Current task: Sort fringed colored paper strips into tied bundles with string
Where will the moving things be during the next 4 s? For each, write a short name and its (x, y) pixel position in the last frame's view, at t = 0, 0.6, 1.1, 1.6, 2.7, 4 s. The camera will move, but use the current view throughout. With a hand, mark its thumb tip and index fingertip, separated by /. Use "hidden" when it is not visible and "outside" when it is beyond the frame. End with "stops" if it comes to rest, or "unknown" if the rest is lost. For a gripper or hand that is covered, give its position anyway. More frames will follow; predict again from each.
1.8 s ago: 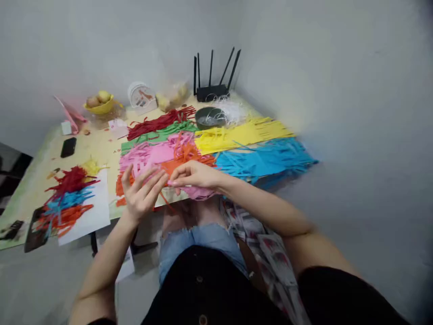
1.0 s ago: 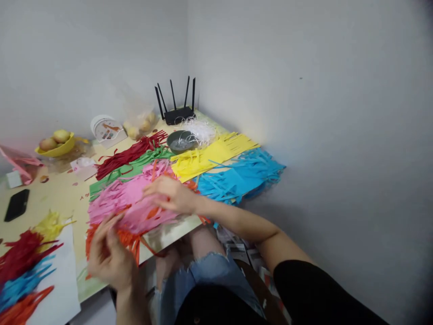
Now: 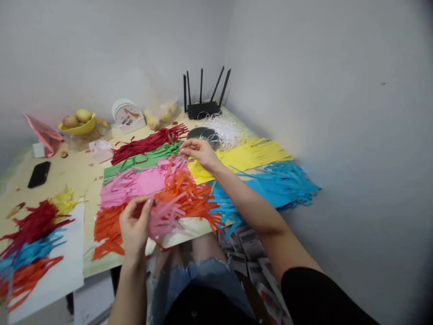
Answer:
pink fringed paper tassel: (166, 217) (167, 259) (170, 261) (160, 264) hidden (35, 219)
left hand: (153, 199)/(153, 200) (151, 241)/(153, 238) (147, 256)/(144, 255) (143, 269)/(140, 254) unknown
right hand: (178, 150)/(178, 149) (152, 246)/(153, 235) (143, 270)/(148, 252) (136, 271)/(142, 269) (166, 185)/(162, 183) (165, 183)/(163, 182)

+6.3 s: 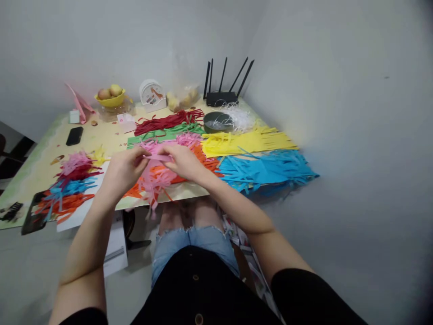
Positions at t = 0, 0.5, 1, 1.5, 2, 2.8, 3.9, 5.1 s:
pink fringed paper sheet: (156, 170) (177, 160) (180, 157) (196, 147) (185, 154) (178, 156) (187, 161) (188, 163)
left hand: (145, 159)/(148, 158) (158, 159)/(155, 160) (153, 163)/(155, 152) (176, 150)/(177, 137) (159, 159)/(159, 164) (173, 167)/(177, 149) (166, 167)/(165, 171) (171, 165)/(172, 160)
right hand: (162, 163)/(156, 158) (198, 151)/(188, 146) (210, 144)/(192, 146) (216, 134)/(201, 134) (219, 152)/(203, 150) (189, 154)/(193, 156) (208, 158)/(202, 161) (207, 161)/(196, 160)

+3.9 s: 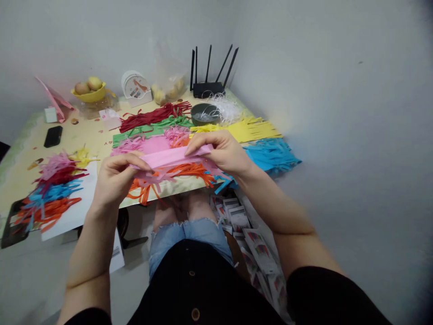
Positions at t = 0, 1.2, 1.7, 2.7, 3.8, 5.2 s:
pink fringed paper sheet: (169, 159) (171, 161) (169, 163) (170, 163) (177, 182) (167, 160)
left hand: (146, 166)/(147, 171) (153, 164)/(155, 158) (156, 167)/(149, 178) (156, 170)/(156, 171) (160, 182)/(166, 178) (155, 149)/(151, 149)
right hand: (190, 154)/(185, 157) (190, 158)/(178, 157) (186, 162)/(183, 168) (187, 162)/(182, 161) (163, 182)/(169, 188) (191, 115)/(194, 112)

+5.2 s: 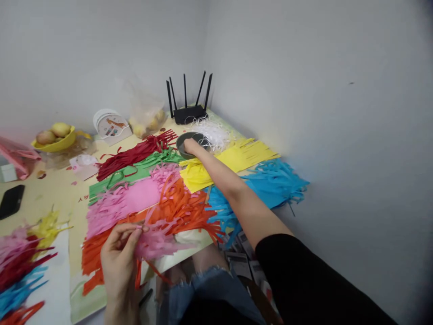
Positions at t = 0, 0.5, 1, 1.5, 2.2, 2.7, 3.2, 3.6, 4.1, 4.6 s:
pink fringed paper sheet: (159, 240) (144, 237) outside outside outside outside outside hidden hidden hidden
left hand: (139, 229)/(135, 228) (138, 215)/(135, 215) (129, 263)/(128, 260) (128, 284)/(126, 276) (132, 288)/(130, 284) outside (41, 224)/(51, 214) (211, 172)/(216, 171) (235, 168)/(235, 168) (239, 164)/(234, 163)
right hand: (178, 150)/(181, 145) (144, 206)/(146, 202) (123, 277)/(133, 257) (121, 294)/(130, 275) (136, 282)/(141, 286) (157, 255)/(153, 238) (241, 174)/(236, 173) (245, 165)/(236, 162) (248, 161)/(243, 160) (250, 159)/(246, 159)

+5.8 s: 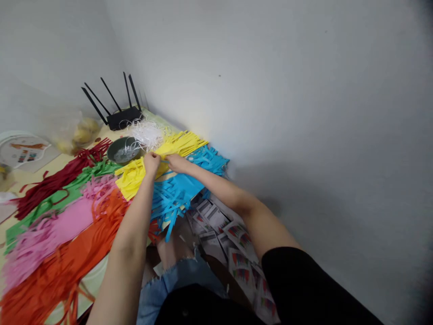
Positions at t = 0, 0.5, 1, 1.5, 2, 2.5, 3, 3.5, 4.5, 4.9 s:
yellow fringed paper sheet: (160, 157) (123, 149) outside (74, 264) (76, 269) (68, 282) (64, 295) (80, 274) (79, 275) (84, 265)
left hand: (157, 157)/(159, 158) (96, 150)/(96, 152) outside outside outside outside outside outside outside outside
right hand: (169, 164)/(165, 163) (164, 153)/(165, 150) (143, 167)/(142, 161) (19, 322)/(31, 303) outside outside outside outside outside outside

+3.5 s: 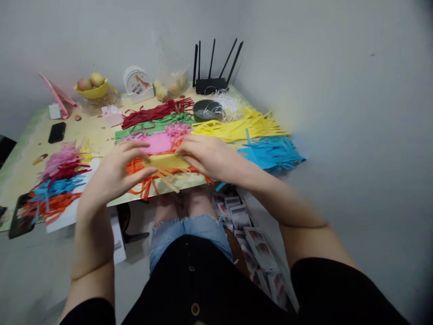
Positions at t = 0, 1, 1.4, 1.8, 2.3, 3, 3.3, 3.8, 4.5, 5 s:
yellow fringed paper sheet: (166, 163) (170, 160) (171, 159) (169, 159) (171, 160) (169, 165) (175, 171) (168, 161) (157, 141) (161, 159)
left hand: (161, 174)/(156, 166) (151, 169)/(149, 178) (153, 163)/(152, 164) (148, 165)/(150, 166) (157, 167)/(155, 160) (155, 171)/(155, 175) (172, 175)/(172, 177) (164, 165)/(168, 160) (131, 137)/(134, 142) (145, 150)/(147, 156)
right hand: (184, 156)/(176, 158) (191, 154)/(189, 159) (188, 156)/(187, 157) (189, 157)/(183, 159) (186, 157)/(185, 157) (189, 162)/(181, 166) (189, 173)/(179, 179) (171, 163)/(172, 168) (176, 112)/(174, 115) (195, 112)/(199, 108)

